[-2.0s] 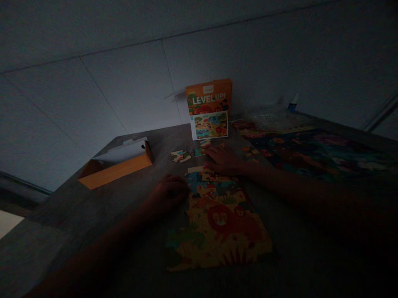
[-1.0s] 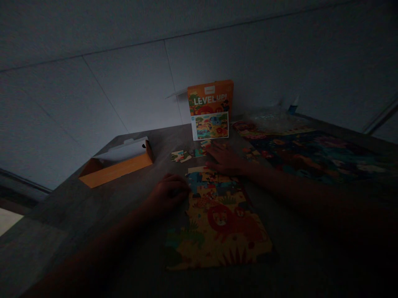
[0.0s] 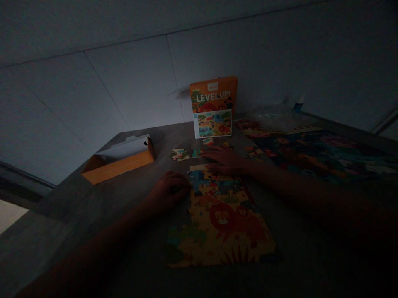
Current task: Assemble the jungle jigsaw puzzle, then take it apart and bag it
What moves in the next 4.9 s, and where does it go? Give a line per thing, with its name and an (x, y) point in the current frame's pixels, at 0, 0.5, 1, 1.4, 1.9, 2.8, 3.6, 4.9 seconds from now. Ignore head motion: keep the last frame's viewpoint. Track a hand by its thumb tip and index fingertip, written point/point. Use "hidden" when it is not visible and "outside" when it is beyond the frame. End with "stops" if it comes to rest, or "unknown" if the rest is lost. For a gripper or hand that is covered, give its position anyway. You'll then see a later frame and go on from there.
teal and orange jigsaw piece: (196, 153) (193, 153) (194, 154) (192, 188) (187, 184) (186, 178) (172, 228) (166, 223)
left hand: (188, 189)/(191, 190) (187, 188)/(191, 190) (189, 189)/(189, 167) (193, 200)/(195, 174) (188, 196)/(193, 172) (184, 188)/(181, 181) (183, 215)/(181, 215) (179, 203)/(178, 205)
right hand: (207, 167)/(201, 156) (199, 157)/(197, 152) (201, 150)/(206, 157) (197, 198)/(194, 178) (203, 205)/(190, 186) (205, 206)/(190, 190) (205, 212)/(197, 215) (205, 213)/(197, 214)

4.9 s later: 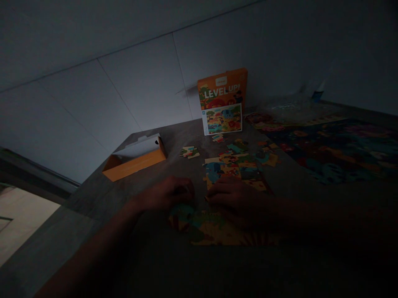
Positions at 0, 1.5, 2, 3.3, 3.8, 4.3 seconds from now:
teal and orange jigsaw piece: (182, 217) (186, 188) (187, 184) (178, 179) stops
teal and green jigsaw piece: (237, 147) (236, 149) (234, 148) (207, 184) (192, 192) (194, 195)
left hand: (192, 198)/(191, 201) (189, 192)/(195, 182) (192, 186)/(199, 176) (203, 191)/(208, 186) (189, 180)/(195, 182) (195, 188)/(198, 189)
right hand: (218, 209)/(210, 209) (244, 152)/(233, 142) (244, 153)/(237, 145) (214, 177)/(217, 183) (219, 232)/(205, 208) (217, 217)/(210, 209)

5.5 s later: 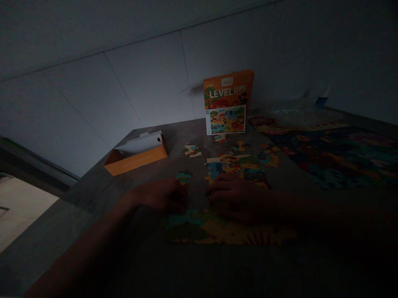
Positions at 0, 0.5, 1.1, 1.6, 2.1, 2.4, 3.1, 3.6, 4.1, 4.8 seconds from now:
teal and orange jigsaw piece: (183, 177) (183, 177) (183, 177) (183, 177) (183, 177) (183, 177) (184, 177) (186, 183) (187, 194) (193, 184)
left hand: (182, 213)/(176, 211) (182, 214)/(176, 211) (189, 218)/(178, 211) (193, 220)/(186, 209) (197, 225)/(186, 210) (198, 228)/(187, 214) (177, 179)/(183, 172) (191, 193)/(190, 178) (189, 207)/(189, 188) (195, 197)/(193, 178)

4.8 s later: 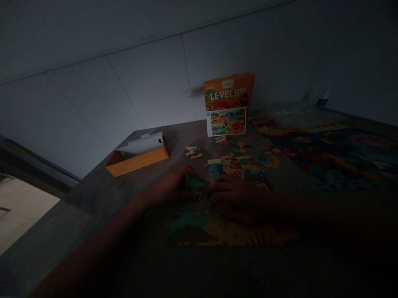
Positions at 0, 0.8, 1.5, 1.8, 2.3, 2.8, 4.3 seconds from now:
teal and orange jigsaw piece: (195, 185) (197, 185) (193, 179) (194, 179) (201, 182) (217, 181) (217, 184)
left hand: (196, 198)/(194, 179) (198, 196)/(194, 179) (199, 188)/(192, 173) (196, 186)/(192, 173) (196, 179)/(196, 179) (195, 182)/(199, 178) (197, 186)/(201, 187)
right hand: (220, 213)/(213, 209) (219, 213)/(213, 208) (219, 213)/(214, 209) (220, 212)/(212, 207) (221, 205)/(203, 188) (225, 180)/(221, 178) (223, 187)/(231, 192)

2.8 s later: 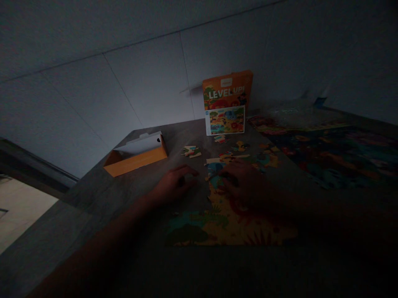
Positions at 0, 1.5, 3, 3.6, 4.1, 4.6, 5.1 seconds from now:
left hand: (194, 182)/(197, 177) (195, 186)/(199, 186) (203, 203)/(212, 198) (201, 198)/(215, 189) (200, 196)/(213, 189) (201, 197)/(214, 188) (202, 192)/(210, 182)
right hand: (224, 180)/(220, 178) (222, 186)/(230, 191) (243, 150)/(243, 147) (242, 150)/(242, 150) (243, 150)/(235, 147) (243, 150)/(236, 146) (236, 145)/(237, 134)

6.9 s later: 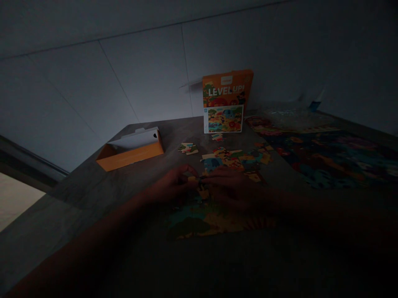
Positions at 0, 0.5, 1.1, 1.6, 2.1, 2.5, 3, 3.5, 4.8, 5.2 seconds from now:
left hand: (200, 185)/(196, 180) (199, 187)/(196, 183) (199, 189)/(194, 186) (198, 189)/(193, 185) (198, 190)/(193, 186) (197, 189)/(195, 186) (197, 189)/(195, 186) (198, 190)/(196, 187) (191, 185)/(193, 186) (190, 184)/(190, 187)
right hand: (215, 196)/(201, 184) (216, 192)/(204, 189) (214, 192)/(202, 189) (215, 192)/(202, 189) (215, 193)/(206, 195) (217, 195)/(208, 196) (217, 195)/(208, 196) (217, 195)/(209, 197) (216, 196)/(208, 199) (216, 199)/(213, 204)

